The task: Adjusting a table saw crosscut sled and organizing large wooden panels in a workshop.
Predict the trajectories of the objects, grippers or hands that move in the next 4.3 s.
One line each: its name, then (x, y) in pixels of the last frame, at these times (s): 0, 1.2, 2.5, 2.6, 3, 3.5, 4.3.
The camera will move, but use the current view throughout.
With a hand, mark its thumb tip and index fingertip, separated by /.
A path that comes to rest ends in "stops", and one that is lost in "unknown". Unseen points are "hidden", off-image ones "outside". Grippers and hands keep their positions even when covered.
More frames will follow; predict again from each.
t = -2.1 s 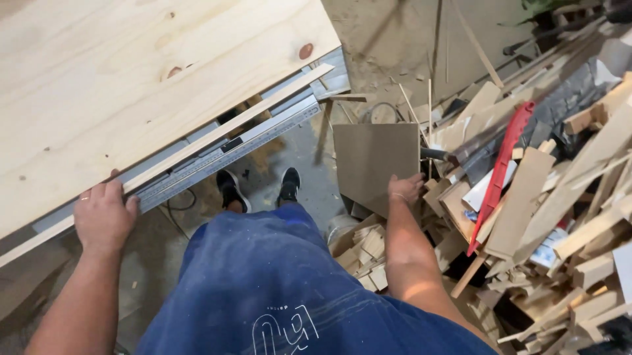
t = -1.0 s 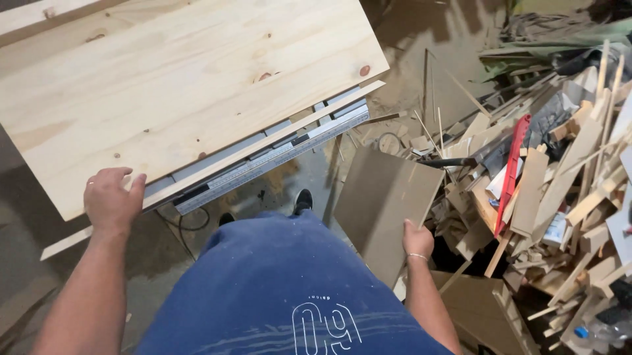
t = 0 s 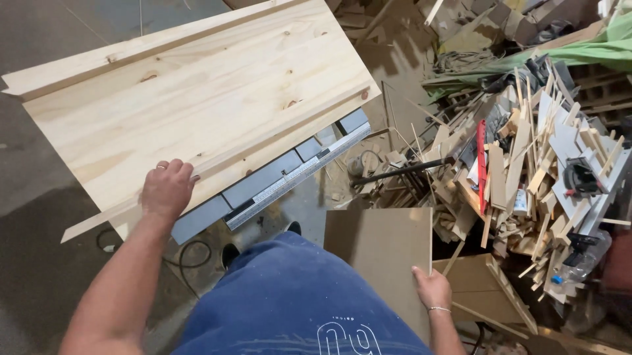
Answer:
brown MDF sheet: (380, 261) (347, 354) (281, 283) (278, 283) (270, 281) (265, 261) (264, 186)
large pine panel: (202, 106) (202, 106) (202, 106) (201, 105) (195, 98) (199, 90) (217, 100)
thin mitered pine strip: (227, 161) (226, 135) stops
left hand: (198, 180)/(188, 174) (201, 314)/(200, 317) (101, 220)/(107, 224) (106, 210)/(96, 217) (107, 197)/(93, 228) (114, 193)/(100, 207) (126, 201)/(111, 215)
right hand: (416, 269)/(418, 279) (446, 317)/(444, 310) outside outside (357, 353)/(344, 353) (339, 311)/(335, 324) (279, 193)/(277, 197)

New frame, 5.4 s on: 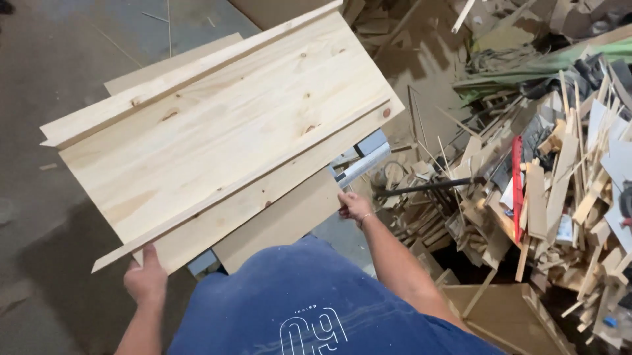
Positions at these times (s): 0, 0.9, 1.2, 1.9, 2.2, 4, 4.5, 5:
brown MDF sheet: (276, 217) (291, 212) stops
large pine panel: (232, 136) (261, 142) stops
thin mitered pine strip: (247, 181) (250, 173) (275, 204) (277, 197) (271, 201) (300, 187) (325, 175) (306, 169)
left hand: (146, 242)/(147, 259) (170, 259)/(131, 276) (228, 256)/(207, 241) (224, 233)/(221, 223) (224, 232)/(223, 224) unknown
right hand: (338, 193)/(343, 201) (310, 146)/(307, 142) (332, 174)/(330, 168) (329, 165)/(323, 156) (331, 166)/(322, 157) (333, 168)/(325, 156) (339, 160)/(336, 158) (331, 149)/(327, 140)

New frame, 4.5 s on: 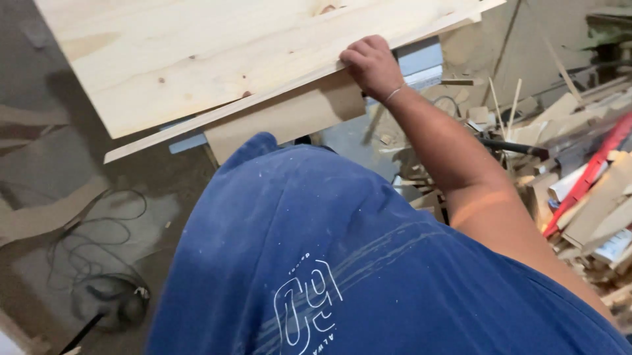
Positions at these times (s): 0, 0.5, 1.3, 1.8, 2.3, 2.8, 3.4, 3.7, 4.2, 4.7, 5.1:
brown MDF sheet: (281, 113) (281, 113) (210, 134) (148, 180) outside outside outside outside outside outside (116, 130)
large pine panel: (232, 25) (232, 25) (149, 11) (148, 70) (235, 72) (225, 68) (174, 69) (193, 76) (165, 38) (140, 11) (107, 19)
thin mitered pine strip: (306, 78) (284, 62) (201, 148) stops
right hand: (345, 66)/(341, 62) (341, 48)/(338, 32) (294, 138)/(311, 146) (241, 170)/(244, 174) (266, 169)/(267, 186) (211, 179)/(230, 171) (174, 170)/(195, 168) (266, 185)/(255, 177) (292, 128)/(276, 151) (247, 79)/(252, 114) (158, 203)/(167, 202)

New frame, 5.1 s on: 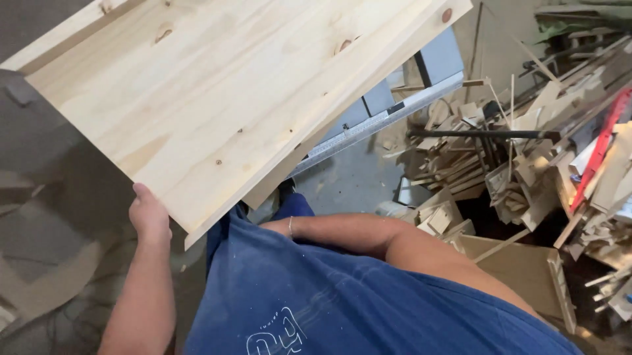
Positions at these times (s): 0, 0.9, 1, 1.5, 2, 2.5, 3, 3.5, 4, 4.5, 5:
large pine panel: (222, 74) (252, 78) (251, 67) (257, 74) (275, 70) (283, 64) (296, 19) (291, 32) (294, 34) (312, 30) (312, 30)
thin mitered pine strip: (321, 108) (321, 108) (321, 108) (348, 128) (346, 116) (320, 127) (322, 104) (330, 110) (317, 112) (337, 109) (326, 127)
left hand: (137, 181)/(157, 191) (164, 211)/(186, 216) (162, 210)/(186, 218) (247, 258)/(248, 251) (245, 251)/(267, 226) (228, 198)/(226, 199) (201, 127)/(203, 149) (196, 156)/(199, 173) (197, 175)/(206, 175) (182, 201)/(182, 207) (180, 196)/(171, 212)
right hand: (232, 246)/(232, 244) (372, 120)/(368, 130) (391, 91)/(385, 99) (435, 23)/(412, 33) (432, 25)/(410, 32) (430, 55)/(412, 58) (429, 54)/(411, 58) (440, 51)/(418, 57) (437, 50)/(419, 68) (408, 70)/(411, 63) (407, 91)/(405, 72)

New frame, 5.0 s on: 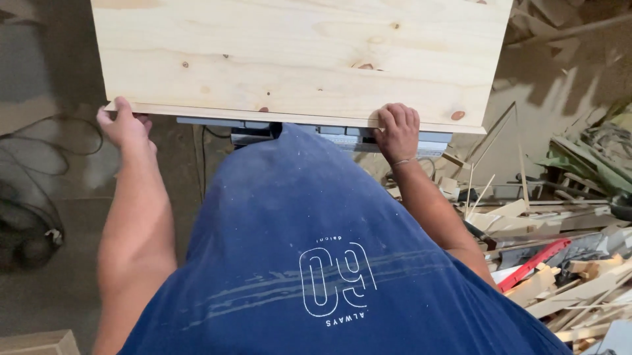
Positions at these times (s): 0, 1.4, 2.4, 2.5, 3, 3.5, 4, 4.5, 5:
thin mitered pine strip: (294, 117) (305, 109) (304, 113) (304, 117) (283, 115) (283, 115) hidden hidden hidden
left hand: (119, 97)/(102, 107) (262, 107)/(275, 88) (270, 117)/(273, 94) (271, 118)/(273, 94) (260, 47)/(251, 14) outside outside outside outside
right hand: (376, 127)/(380, 109) (477, 118)/(474, 119) (389, 120)/(413, 95) (354, 128)/(370, 98) (320, 13)/outside outside outside outside outside

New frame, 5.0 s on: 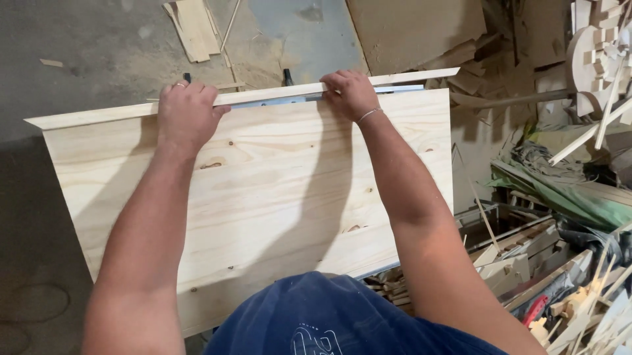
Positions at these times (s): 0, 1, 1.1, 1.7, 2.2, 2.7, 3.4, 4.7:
thin mitered pine strip: (247, 97) (267, 105) (268, 101) (269, 105) (263, 103) (266, 103) (272, 103) (265, 106)
right hand: (326, 94)/(324, 84) (316, 95)/(317, 97) (316, 96)/(318, 98) (315, 101)/(319, 102) (310, 98)/(312, 99) (309, 97)/(310, 97) (313, 95)/(318, 98) (285, 124)/(290, 93)

